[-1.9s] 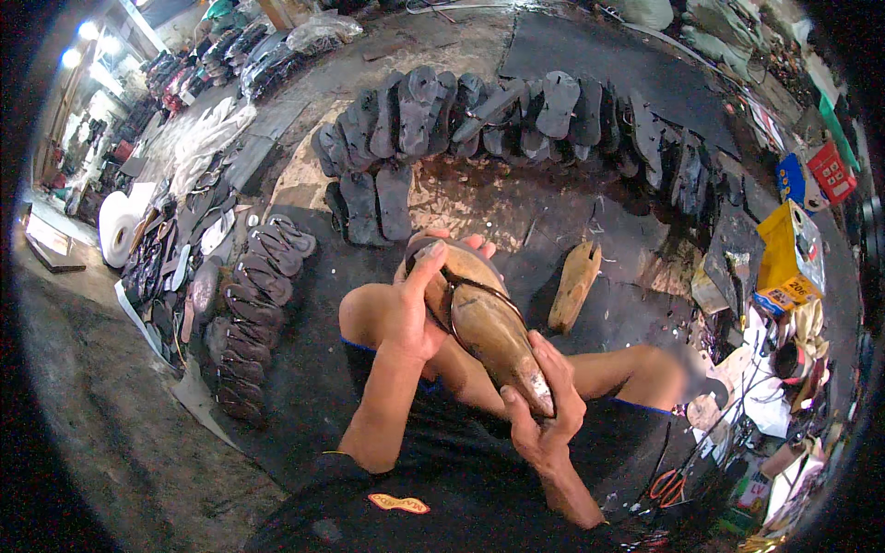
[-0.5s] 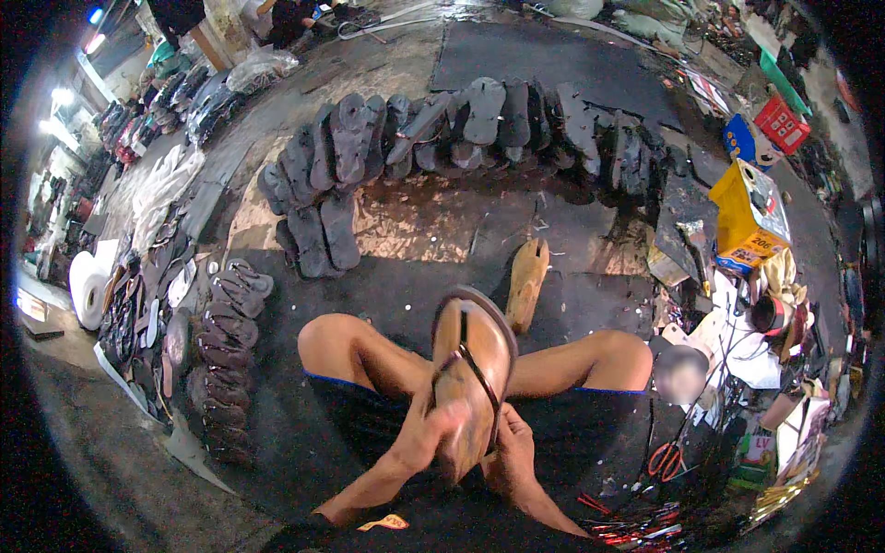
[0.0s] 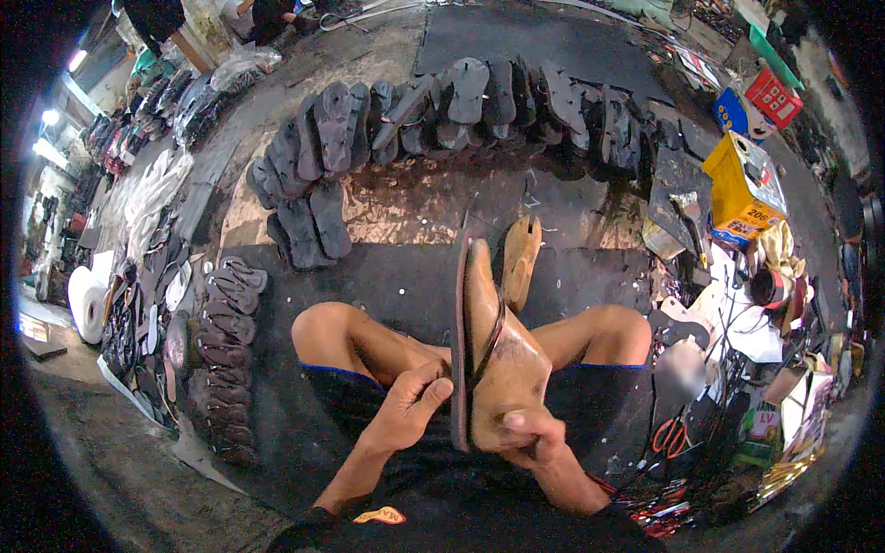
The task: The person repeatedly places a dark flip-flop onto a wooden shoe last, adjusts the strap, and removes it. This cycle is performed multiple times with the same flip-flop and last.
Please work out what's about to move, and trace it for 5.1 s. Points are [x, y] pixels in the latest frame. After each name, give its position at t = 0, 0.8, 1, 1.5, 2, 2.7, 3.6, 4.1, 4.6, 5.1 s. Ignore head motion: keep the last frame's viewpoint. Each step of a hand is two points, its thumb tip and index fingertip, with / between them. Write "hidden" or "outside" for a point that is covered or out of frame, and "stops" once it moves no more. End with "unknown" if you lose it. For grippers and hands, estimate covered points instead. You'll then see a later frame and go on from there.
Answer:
dark brown flip-flop: [463, 339] [371, 250] [377, 261] [358, 294] [213, 390] [216, 364] stops
dark brown flip-flop: [329, 218] [329, 218] [329, 218] [329, 218] [349, 214] [384, 278] [488, 351] [365, 280] [362, 269] [385, 277]
wooden shoe last: [503, 362] [479, 345] [577, 255] [553, 272] [553, 272] [553, 272] [553, 272] [546, 262] [422, 335] [430, 320]
left hand: [447, 381]/[452, 387] [363, 270]/[406, 261] [358, 300]/[425, 278] [454, 376]/[471, 336] [226, 399]/[226, 400] [353, 283]/[346, 256] [461, 358]/[470, 334] [308, 241]/[306, 213] [336, 255]/[333, 227] [381, 265]/[378, 238]
right hand: [500, 422]/[481, 379] [489, 403]/[532, 311] [566, 265]/[592, 236] [397, 243]/[395, 151] [369, 243]/[378, 227] [447, 381]/[429, 365] [489, 362]/[494, 311] [549, 293]/[566, 265] [463, 392]/[471, 338] [446, 365]/[457, 320]

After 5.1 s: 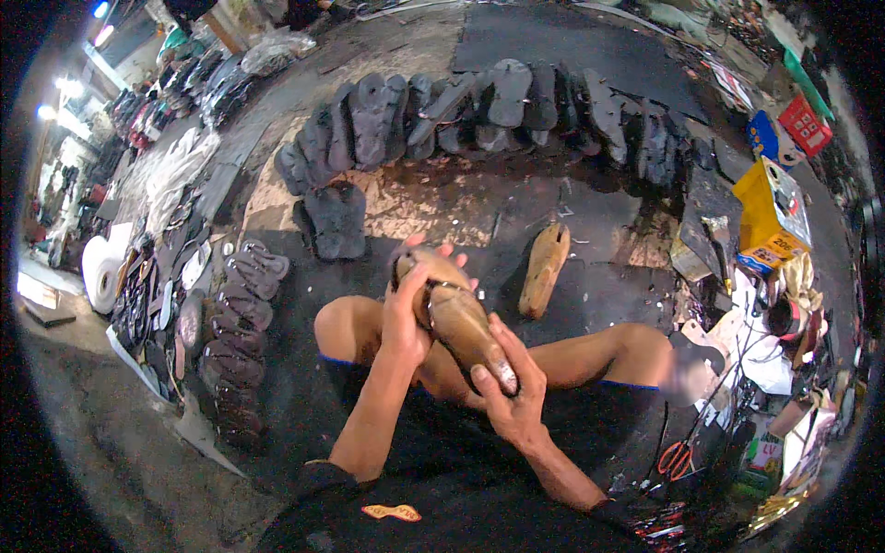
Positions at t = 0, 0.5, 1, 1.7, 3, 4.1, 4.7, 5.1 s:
dark brown flip-flop: [422, 276] [468, 368] [500, 358] [472, 355] [500, 308] [238, 341] stops
dark brown flip-flop: [336, 221] [336, 221] [336, 221] [336, 221] [336, 221] [495, 201] [480, 365] [509, 381]
wooden shoe last: [463, 325] [441, 403] [478, 402] [514, 375] hidden [591, 278] stops
left hand: [420, 264]/[418, 235] [407, 380]/[454, 381] [458, 428]/[471, 388] [448, 387]/[459, 390] [458, 328]/[519, 342] [239, 384]/[230, 391] [474, 379]/[484, 361] [482, 389]/[479, 371]
right hand: [475, 372]/[492, 327] [496, 409]/[478, 425] [493, 414]/[477, 404] [526, 419]/[498, 390] [496, 279]/[510, 188] [563, 210]/[564, 190] [523, 376]/[523, 328] [506, 388]/[523, 358]

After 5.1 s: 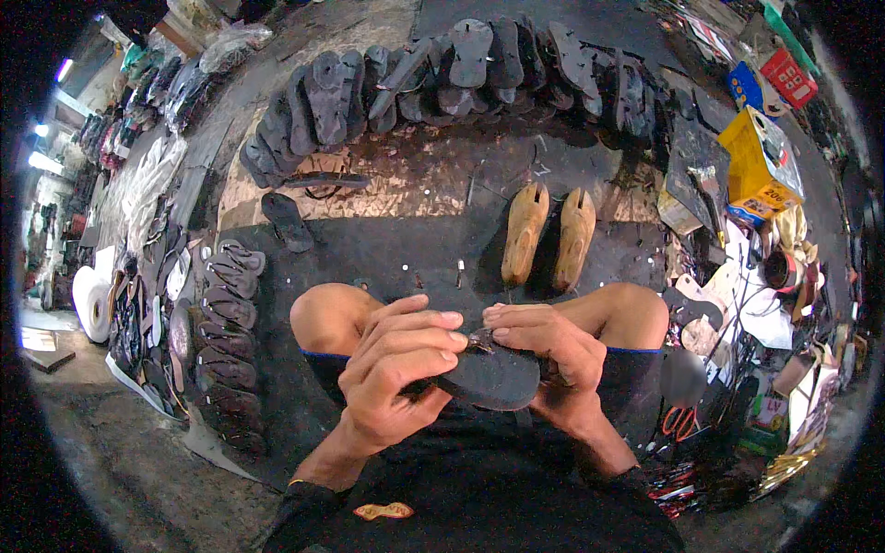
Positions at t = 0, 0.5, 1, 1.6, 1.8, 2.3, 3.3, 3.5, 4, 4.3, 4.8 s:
dark brown flip-flop: [481, 371] [470, 353] [394, 258] [383, 246] [406, 287] [446, 322] [488, 310] [469, 336] [470, 254] [327, 215] [311, 252]
wooden shoe last: [524, 234] [524, 234] [533, 234] [439, 316] [448, 301] [430, 355] [519, 322] [522, 341] [477, 282] [487, 301] [519, 233]
left hand: [461, 374]/[450, 359] [459, 373]/[481, 359] [354, 224]/[370, 175] [370, 229]/[358, 189] [403, 243]/[389, 200] [403, 343]/[442, 337] [461, 347]/[465, 340] [451, 364]/[451, 377] [442, 319]/[455, 299] [297, 260]/[297, 239] [332, 297]/[320, 269]
right hand: [487, 370]/[501, 336] [498, 360]/[488, 323] [529, 258]/[547, 225] [471, 377]/[487, 326] [471, 366]/[487, 313] [503, 359]/[485, 352] [489, 421]/[518, 330] [537, 410]/[507, 358] [449, 371]/[523, 275] [484, 334]/[514, 277] [398, 166]/[397, 165]

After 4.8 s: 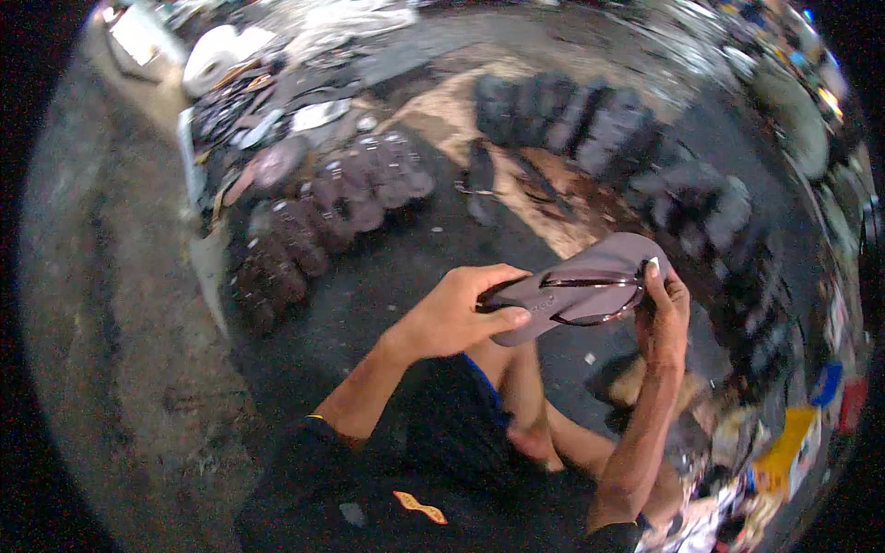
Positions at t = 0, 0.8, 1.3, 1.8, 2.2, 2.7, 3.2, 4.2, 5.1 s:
dark brown flip-flop: [574, 288] [334, 201] stops
dark brown flip-flop: [539, 187] [550, 300] [649, 484] [618, 477] [622, 408] [562, 292] [613, 369] [611, 477] [619, 448]
wooden shoe last: [629, 383] [629, 383] [629, 383] [629, 383] [629, 383] [634, 399] [596, 410] [550, 489] [605, 481]
left hand: [523, 320]/[522, 278] [525, 320]/[522, 239] [608, 478]/[636, 470] [580, 470]/[605, 478] [611, 409]/[621, 387] [564, 238]/[581, 218] [628, 341]/[636, 292] [551, 530]/[568, 475] [548, 480]/[537, 489]
right hand: [647, 264]/[636, 253] [571, 376]/[573, 356] [619, 470]/[649, 453] [619, 464]/[618, 454] [642, 385]/[658, 374] [613, 471]/[651, 435] [561, 467]/[613, 436] [516, 493]/[497, 490] [573, 541]/[574, 482]

